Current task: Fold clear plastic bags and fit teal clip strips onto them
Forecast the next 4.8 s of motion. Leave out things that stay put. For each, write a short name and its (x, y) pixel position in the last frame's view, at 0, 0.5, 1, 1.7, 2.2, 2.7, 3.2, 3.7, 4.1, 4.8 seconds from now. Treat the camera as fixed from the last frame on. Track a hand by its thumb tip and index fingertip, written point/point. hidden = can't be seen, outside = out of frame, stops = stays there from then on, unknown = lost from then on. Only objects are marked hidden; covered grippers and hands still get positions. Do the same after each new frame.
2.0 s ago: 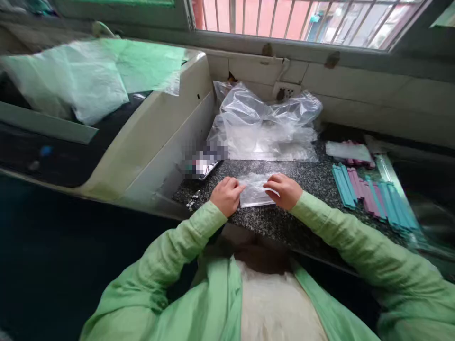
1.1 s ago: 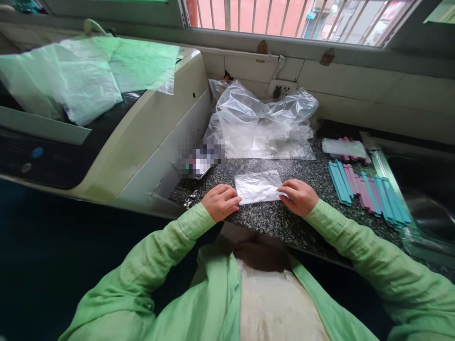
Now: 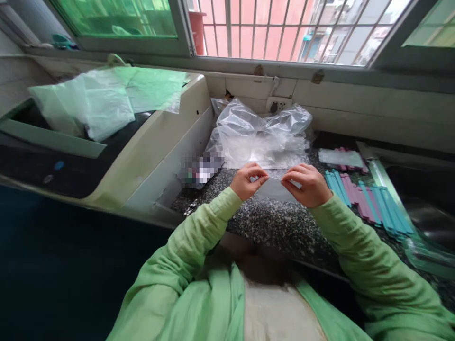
small clear plastic bag: (274, 188) (281, 188) (275, 190) (275, 191) (279, 193) (276, 196) (279, 192) (285, 190) (281, 195) (282, 193)
left hand: (269, 177)/(267, 180) (275, 175)/(273, 173) (277, 180)/(272, 183) (272, 177)/(266, 180) (273, 179)/(268, 182) (275, 184)/(273, 186) (272, 180)/(269, 183) (276, 179)/(268, 183) (280, 184)/(276, 184) (278, 181)/(271, 185)
right hand: (281, 181)/(282, 184) (283, 180)/(284, 184) (278, 183)/(280, 187) (281, 180)/(283, 183) (286, 183)/(288, 186) (282, 183)/(283, 187) (290, 179)/(292, 182) (296, 173)/(299, 176) (290, 178)/(293, 181) (290, 175)/(294, 177)

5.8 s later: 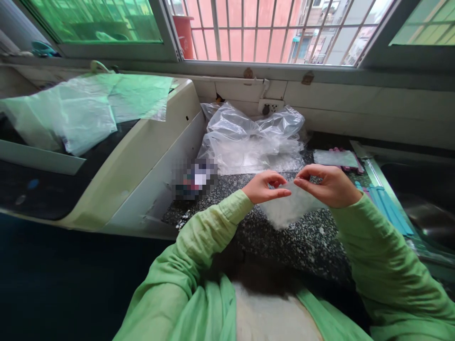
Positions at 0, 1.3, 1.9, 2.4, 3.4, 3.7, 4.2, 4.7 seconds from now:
small clear plastic bag: (287, 204) (282, 198) (277, 209) (272, 201) (272, 200) (270, 193) (271, 192) (273, 187)
left hand: (291, 194)/(284, 189) (282, 184)/(272, 190) (279, 181)/(271, 187) (275, 175)/(266, 182) (276, 178)/(271, 180) (269, 173)/(265, 174) (269, 173)/(264, 175) (265, 169)/(262, 171)
right hand: (294, 181)/(297, 184) (289, 180)/(293, 185) (281, 186)/(286, 192) (282, 186)/(286, 188) (284, 182)/(288, 186) (286, 180)/(290, 183) (287, 177)/(292, 182) (280, 180)/(286, 184)

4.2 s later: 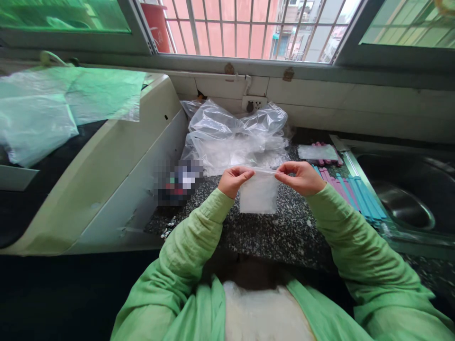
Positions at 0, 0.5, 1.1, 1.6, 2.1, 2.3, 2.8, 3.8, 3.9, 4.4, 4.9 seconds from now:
small clear plastic bag: (259, 190) (260, 186) (274, 190) (272, 196) (273, 199) (272, 202) (271, 202) (268, 194) (269, 195) (269, 196) (264, 190)
left hand: (256, 172)/(251, 173) (251, 168)/(249, 170) (260, 179)/(257, 175) (261, 178)/(255, 179) (264, 187)/(261, 183) (265, 184)/(259, 185) (264, 182)/(258, 184) (260, 175)/(255, 178) (262, 179)/(256, 181) (263, 180)/(254, 182) (258, 174)/(247, 179)
right hand: (273, 174)/(278, 179) (266, 178)/(273, 181) (276, 183)/(285, 186) (272, 186)/(278, 189) (269, 190)/(277, 192) (268, 192)/(273, 195) (265, 190)/(271, 192) (268, 187)/(274, 190) (268, 186)/(274, 189) (267, 186)/(272, 189) (269, 184)/(276, 187)

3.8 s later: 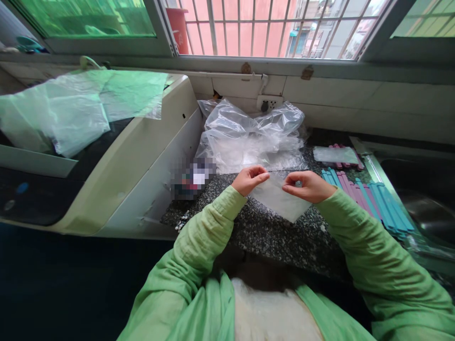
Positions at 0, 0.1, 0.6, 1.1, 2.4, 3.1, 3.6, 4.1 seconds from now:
small clear plastic bag: (282, 195) (282, 195) (282, 197) (278, 191) (274, 184) (271, 180) (272, 179) (275, 175)
left hand: (275, 175)/(268, 178) (277, 179)/(270, 181) (277, 181)/(267, 182) (272, 174)/(261, 178) (265, 168)/(255, 173) (259, 164)/(252, 170) (258, 162)/(250, 168) (261, 165)/(254, 169)
right hand: (282, 187)/(287, 192) (282, 187)/(287, 190) (280, 187)/(286, 190) (283, 184)/(290, 189) (286, 182)/(292, 184) (289, 181)/(292, 181) (290, 175)/(298, 180) (295, 170)/(302, 173)

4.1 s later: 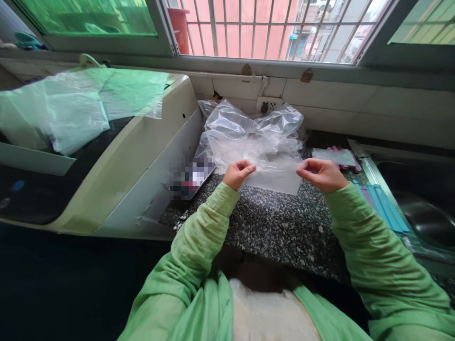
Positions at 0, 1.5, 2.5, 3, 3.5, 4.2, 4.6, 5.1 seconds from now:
small clear plastic bag: (273, 176) (270, 190) (279, 184) (275, 183) (270, 195) (274, 201) (276, 188) (274, 187)
left hand: (259, 165)/(252, 170) (274, 186)/(268, 188) (268, 173)/(261, 174) (266, 171)/(259, 173) (268, 176)/(261, 179) (272, 180)/(264, 183) (271, 178)/(265, 180) (269, 177)/(263, 180)
right hand: (293, 171)/(299, 174) (277, 188)/(272, 172) (283, 176)/(286, 177) (281, 177)/(285, 179) (281, 184)/(281, 180) (279, 180)/(283, 181) (286, 172)/(290, 174) (286, 172)/(290, 173)

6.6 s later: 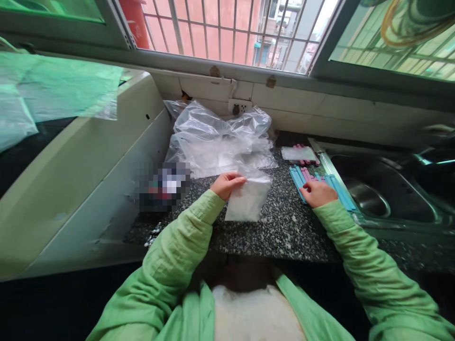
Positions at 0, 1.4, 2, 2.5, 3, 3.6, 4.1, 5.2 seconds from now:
small clear plastic bag: (248, 197) (249, 197) (247, 202) (247, 205) (247, 207) stops
teal clip strip: (303, 182) (255, 171) (252, 181) (252, 183) (254, 186) stops
right hand: (301, 188)/(302, 189) (268, 180)/(267, 177) (266, 187)/(265, 183) (263, 190)/(263, 186) (260, 193)/(265, 192) (261, 195)/(266, 195) stops

